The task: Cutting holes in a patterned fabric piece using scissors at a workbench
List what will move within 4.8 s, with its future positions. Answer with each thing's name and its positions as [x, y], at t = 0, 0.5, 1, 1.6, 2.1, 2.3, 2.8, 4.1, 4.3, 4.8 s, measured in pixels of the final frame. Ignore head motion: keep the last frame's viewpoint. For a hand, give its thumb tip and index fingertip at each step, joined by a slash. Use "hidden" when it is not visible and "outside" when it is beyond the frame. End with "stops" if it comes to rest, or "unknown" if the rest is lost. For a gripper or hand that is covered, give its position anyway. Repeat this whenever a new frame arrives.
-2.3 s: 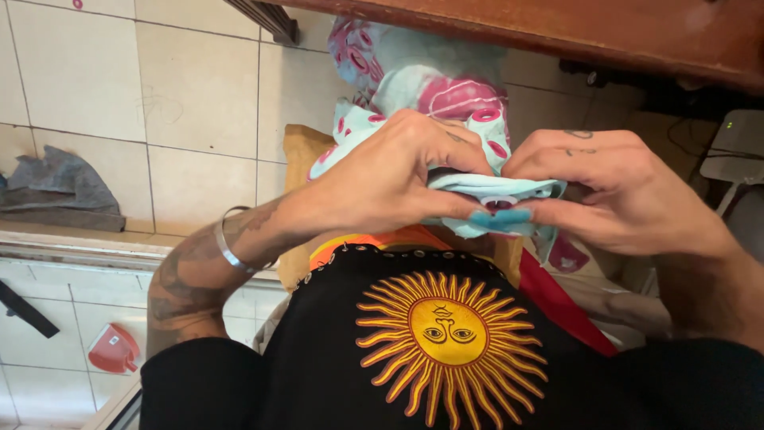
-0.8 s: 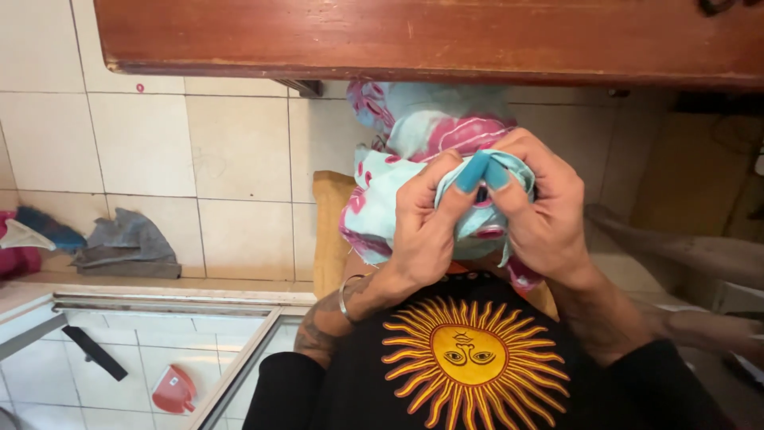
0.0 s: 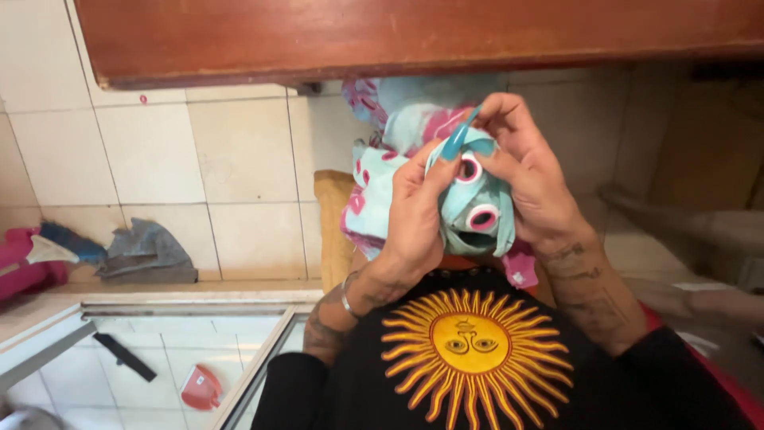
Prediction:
light blue garment with pink eyelets and graffiti: [430, 173] [446, 173] [409, 171] [403, 177] [407, 178] [410, 178] [411, 174] [427, 173] [428, 164] [433, 162]
red-handled needle-nose pliers: hidden hidden hidden [580, 168] [566, 196] [568, 195] [566, 198] [564, 188] [553, 191] [526, 199]
left hand: [456, 149]/[461, 164] [438, 154]/[442, 168] [440, 162]/[442, 190] [459, 181]/[442, 216] [458, 181]/[448, 216] [466, 183]/[454, 219] [474, 185]/[465, 212] [477, 173]/[476, 199] [455, 166]/[458, 189] [469, 176]/[482, 184]

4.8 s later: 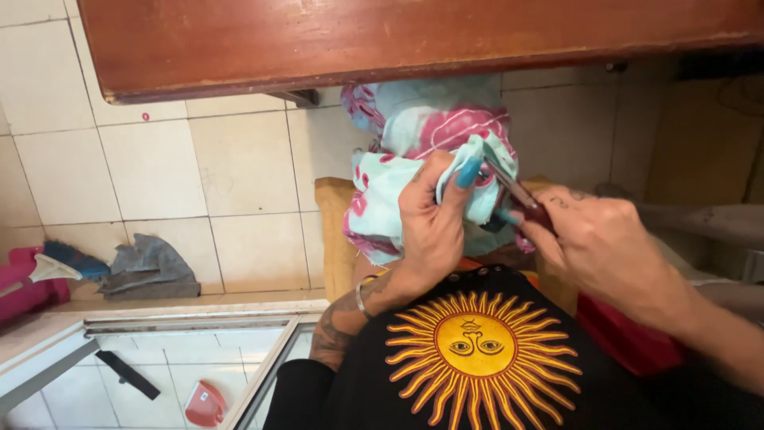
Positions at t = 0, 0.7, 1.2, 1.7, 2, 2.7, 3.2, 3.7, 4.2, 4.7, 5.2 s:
light blue garment with pink eyelets and graffiti: [430, 161] [447, 176] [447, 166] [439, 162] [434, 158] [431, 163] [418, 187] [421, 201] [494, 194] [562, 147] [384, 256]
red-handled needle-nose pliers: [523, 197] [559, 186] [554, 202] [551, 166] [539, 169] [553, 169] hidden hidden hidden hidden hidden
left hand: [465, 173]/[478, 181] [465, 174]/[460, 143] [472, 208]/[482, 178] [459, 213]/[466, 187] [467, 212]/[463, 186] [470, 216]/[464, 190] [391, 193]/[360, 219] [402, 161]/[414, 138] [456, 237]/[502, 154] [490, 258]/[483, 171] [334, 388]/[370, 339]
right hand: [517, 228]/[541, 217] [553, 214]/[575, 218] [556, 230]/[582, 243] [587, 113]/[587, 139] [537, 150]/[568, 149] [554, 140]/[594, 166] outside [466, 261]/[494, 206] [638, 219]/[619, 206] [688, 205]/[685, 191] [609, 111]/[511, 86]

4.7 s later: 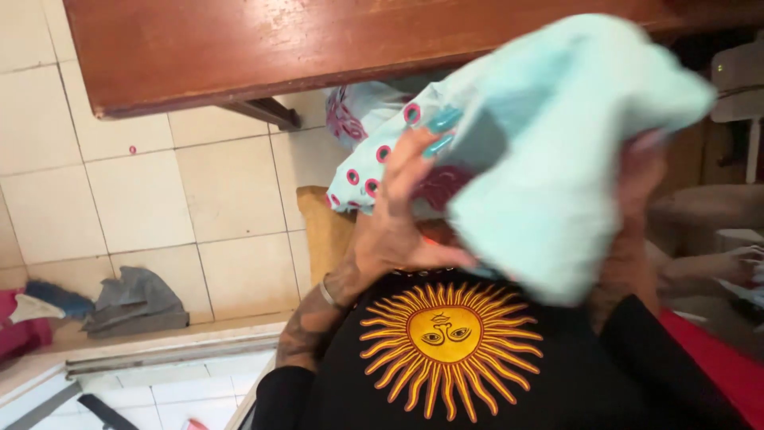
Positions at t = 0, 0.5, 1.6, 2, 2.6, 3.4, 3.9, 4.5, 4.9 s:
light blue garment with pink eyelets and graffiti: [525, 149] [350, 223] [336, 138] [203, 121] [398, 236] [388, 173] [379, 156] [441, 141] [562, 127]
left hand: [448, 222]/[431, 142] [307, 336]/[341, 297] [298, 70]/[310, 37] outside [82, 391]/[47, 270] [251, 139]/[275, 150] [309, 127]/[320, 116] [420, 48]/[414, 55] [472, 49]/[482, 56]
right hand: [643, 191]/[638, 178] [528, 83]/[452, 75] [384, 86]/[407, 56] [252, 240]/[294, 141] [600, 138]/[582, 132] [489, 172]/[482, 158] [495, 94]/[511, 64] [515, 171]/[510, 167] [725, 134]/[714, 134]

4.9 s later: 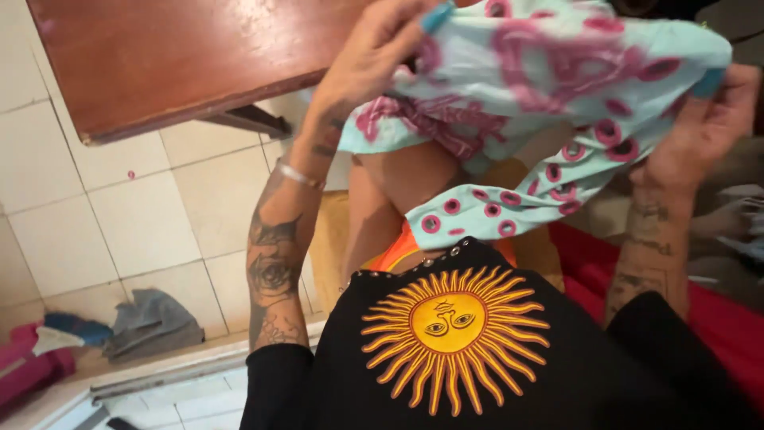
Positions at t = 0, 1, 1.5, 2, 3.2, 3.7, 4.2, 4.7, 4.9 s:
light blue garment with pink eyelets and graffiti: [543, 90] [383, 159] [399, 147] [393, 146] [387, 140] [394, 146] stops
left hand: [438, 18]/[452, 25] [310, 153]/[305, 165] [315, 126]/[304, 149] [306, 128]/[310, 144] [323, 140]/[317, 137] [327, 153]/[317, 159] [325, 158]/[319, 165] stops
right hand: [713, 77]/[703, 79] [471, 181]/[483, 141] [508, 85]/[525, 79] [415, 233]/[416, 197] [414, 206]/[425, 198] [436, 227]/[431, 220] [445, 188]/[451, 168] [426, 198]/[433, 172] [420, 195]/[424, 166]

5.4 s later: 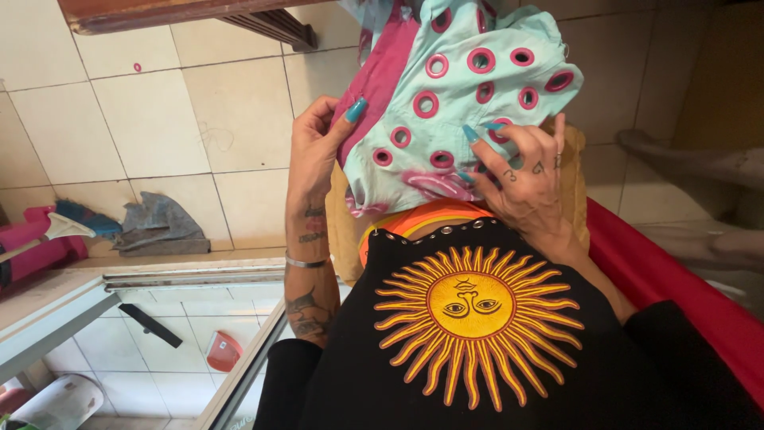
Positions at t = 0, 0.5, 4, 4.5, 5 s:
light blue garment with pink eyelets and graffiti: [451, 102] [458, 100] [452, 14] [422, 37] [379, 69]
left hand: [364, 108]/[359, 111] [380, 128]/[371, 121] outside unknown
right hand: [467, 173]/[474, 141] [507, 199]/[538, 183] unknown

